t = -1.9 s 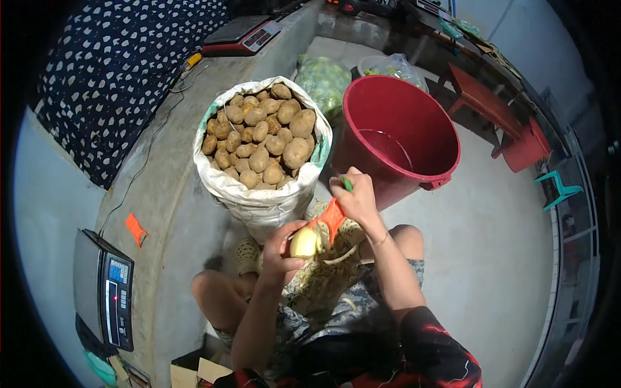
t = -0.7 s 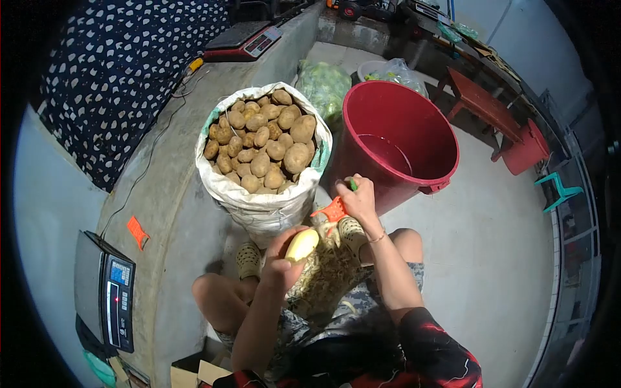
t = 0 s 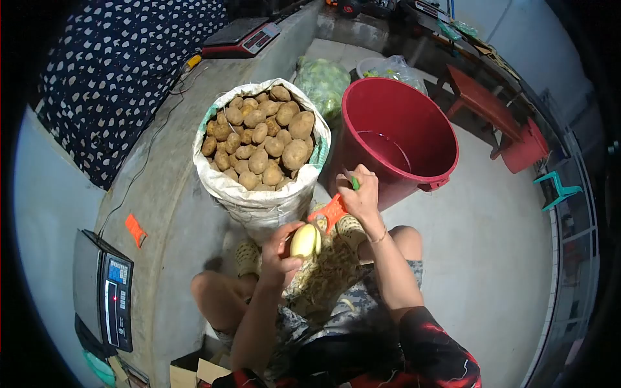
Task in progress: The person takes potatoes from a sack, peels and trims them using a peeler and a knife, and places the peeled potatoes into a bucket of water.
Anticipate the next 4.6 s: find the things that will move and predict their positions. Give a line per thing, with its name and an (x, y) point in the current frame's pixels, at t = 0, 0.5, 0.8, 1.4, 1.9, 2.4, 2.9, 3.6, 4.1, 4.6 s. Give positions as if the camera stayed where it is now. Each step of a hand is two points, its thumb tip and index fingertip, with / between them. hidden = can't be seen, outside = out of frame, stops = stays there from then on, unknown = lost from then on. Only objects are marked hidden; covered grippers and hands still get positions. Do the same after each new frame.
peeled yellow potato: (303, 242) (307, 247) (304, 239) (303, 245) (306, 242) (305, 249) (303, 241) (277, 228) (279, 228) (286, 232)
orange peeler: (332, 212) (338, 217) (337, 228) (337, 214) (328, 231) (331, 211) (336, 212) (309, 270) (311, 272) (314, 245)
green-handled knife: (353, 181) (352, 180) (353, 188) (356, 182) (345, 196) (347, 181) (355, 179) (304, 243) (306, 241) (311, 213)
left hand: (299, 261)/(301, 224) (302, 267)/(307, 226) (298, 260)/(303, 221) (299, 266)/(305, 225) (303, 262)/(307, 225) (301, 264)/(308, 225) (301, 262)/(301, 222) (289, 244)/(261, 213) (293, 247)/(263, 215) (297, 251)/(271, 217)
right hand: (339, 184)/(345, 185) (338, 184)/(349, 190) (337, 193)/(348, 197) (338, 187)/(343, 188) (326, 202)/(338, 200) (334, 185)/(343, 188) (342, 181)/(350, 187) (304, 244)/(311, 240) (302, 247)/(313, 243) (309, 222)/(318, 221)

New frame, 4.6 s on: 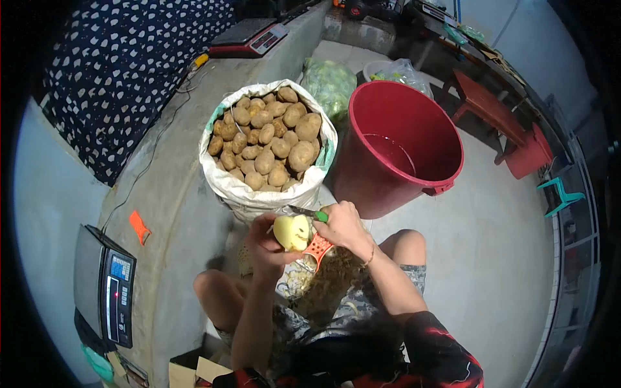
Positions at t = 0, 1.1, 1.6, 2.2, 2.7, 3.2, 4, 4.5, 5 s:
peeled yellow potato: (292, 233) (304, 245) (303, 236) (300, 236) (305, 238) (312, 251) (308, 249) (310, 242) (307, 244)
orange peeler: (319, 246) (339, 212) (329, 232) (336, 219) (328, 230) (345, 210) (343, 215) (336, 232) (339, 214)
green-handled knife: (316, 214) (361, 183) (353, 200) (359, 185) (354, 196) (364, 181) (363, 183) (356, 196) (359, 183)
left hand: (302, 252)/(277, 218) (287, 264)/(301, 223) (294, 253)/(298, 220) (281, 237)/(299, 223) (294, 248)/(305, 221) (313, 273)/(316, 231) (306, 273)/(310, 228) (308, 267)/(309, 223) (300, 265)/(305, 222)
right hand: (314, 223)/(324, 223) (345, 187)/(351, 193) (335, 202)/(348, 200) (342, 190)/(348, 198) (337, 197)/(347, 203) (348, 188)/(355, 192) (346, 188)/(355, 195) (339, 200)/(350, 202) (347, 187)/(355, 194)

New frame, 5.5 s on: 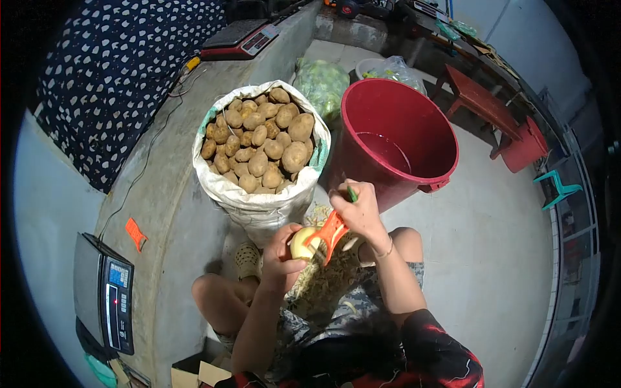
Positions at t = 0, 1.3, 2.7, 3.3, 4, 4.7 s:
peeled yellow potato: (305, 244) (304, 244) (302, 245) (300, 239) (292, 250) (297, 251)
orange peeler: (332, 230) (338, 214) (336, 232) (344, 209) (318, 236) (319, 240)
green-handled knife: (350, 192) (360, 180) (358, 192) (368, 180) (341, 206) (336, 209)
left hand: (302, 266)/(302, 226) (293, 264)/(306, 226) (294, 264)/(303, 223) (285, 242)/(297, 219) (284, 235)/(289, 237) (285, 237)/(291, 240)
right hand: (336, 194)/(343, 201) (342, 189)/(350, 197) (338, 199)/(349, 203) (352, 181)/(360, 190) (324, 210)/(331, 210) (323, 205)/(336, 205)

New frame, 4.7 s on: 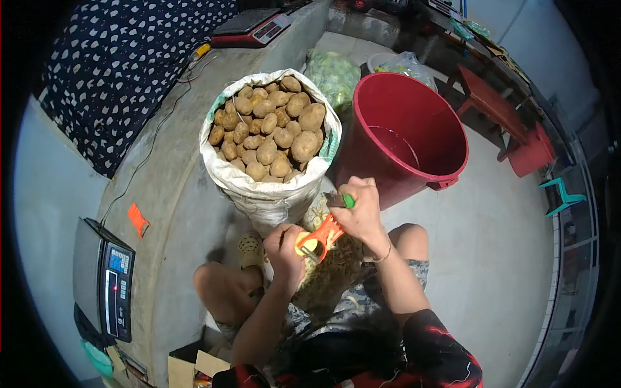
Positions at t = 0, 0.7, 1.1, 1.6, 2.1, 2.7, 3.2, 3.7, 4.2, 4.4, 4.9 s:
peeled yellow potato: (304, 242) (297, 241) (298, 241) (304, 243) (279, 226) (317, 250) (317, 250) (314, 250) (310, 252) (313, 252) (317, 254)
orange peeler: (327, 232) (325, 223) (333, 208) (327, 230) (335, 212) (339, 228) (343, 228) (344, 213) (338, 228) (341, 229) (347, 214)
green-handled knife: (345, 201) (353, 200) (362, 186) (347, 198) (355, 180) (353, 189) (354, 188) (360, 177) (363, 196) (364, 195) (362, 180)
left hand: (293, 227)/(298, 231) (289, 228)/(295, 230) (289, 228)/(294, 231) (292, 231)/(297, 235) (268, 215)/(282, 221) (307, 229)/(315, 236) (309, 232)/(317, 242) (305, 231)/(311, 235) (307, 232)/(313, 240) (309, 232)/(313, 238) (312, 231)/(319, 241)
right hand: (333, 196)/(346, 197) (338, 191)/(345, 198) (345, 181)/(352, 190) (332, 195)/(343, 196) (342, 184)/(352, 192) (337, 193)/(347, 196) (339, 196)/(350, 199) (346, 187)/(356, 190) (340, 192)/(346, 193) (340, 194)/(349, 197) (349, 187)/(360, 189)

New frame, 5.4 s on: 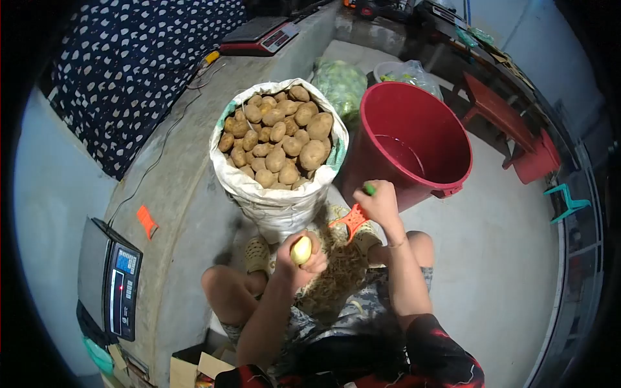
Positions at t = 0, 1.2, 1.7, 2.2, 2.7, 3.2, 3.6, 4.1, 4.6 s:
peeled yellow potato: (301, 250) hidden hidden hidden hidden hidden (415, 170) hidden hidden
orange peeler: (353, 219) (410, 201) (373, 213) (367, 211) (376, 203) (379, 202) (376, 205) (363, 215) (336, 244)
green-handled knife: (367, 188) (422, 178) (379, 184) (374, 180) (393, 179) (396, 177) (392, 180) (373, 185) (341, 217)
brown potato: hidden hidden hidden hidden hidden hidden hidden (251, 157) (319, 211)
left hand: (301, 232)/(310, 253) (414, 198)/(414, 194) (406, 248)/(407, 243) (387, 250)/(386, 247) (268, 166)/(270, 158) (237, 183)/(229, 170) (249, 160)/(240, 146) (259, 162)/(248, 144) (324, 230)/(312, 200)
right hand: (358, 193)/(364, 199) (423, 183)/(426, 186) (385, 189)/(390, 190) (377, 187)/(384, 186) (387, 182)/(394, 184) (389, 181)/(395, 183) (386, 183)/(390, 186) (368, 191)/(375, 193) (338, 221)/(346, 218)

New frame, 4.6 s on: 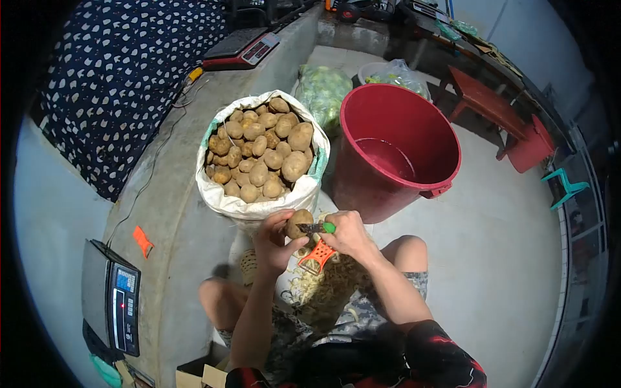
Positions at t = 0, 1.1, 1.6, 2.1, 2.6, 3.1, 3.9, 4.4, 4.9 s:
orange peeler: (320, 254) (315, 261) (323, 251) (314, 265) (321, 255) (308, 260) (321, 248) (311, 259) (314, 255)
green-handled knife: (323, 228) (319, 237) (325, 218) (317, 238) (322, 222) (313, 236) (325, 218) (315, 238) (318, 228)
brown potato: (299, 224) (293, 231) (295, 235) (297, 233) (289, 232) (288, 230) (286, 229) (287, 227) (295, 229)
left hand: (305, 242)/(290, 214) (298, 249)/(283, 222) (301, 254)/(287, 226) (300, 251)/(289, 226) (295, 252)/(281, 222) (292, 244)/(277, 217) (276, 242)/(280, 210) (289, 240)/(278, 215) (294, 243)/(285, 219)
right hand: (320, 232)/(329, 228) (316, 239)/(322, 234) (320, 225)/(330, 226) (314, 244)/(321, 238) (319, 231)/(328, 229) (308, 240)/(320, 236) (321, 224)/(330, 224) (313, 235)/(321, 234) (314, 230)/(324, 230)

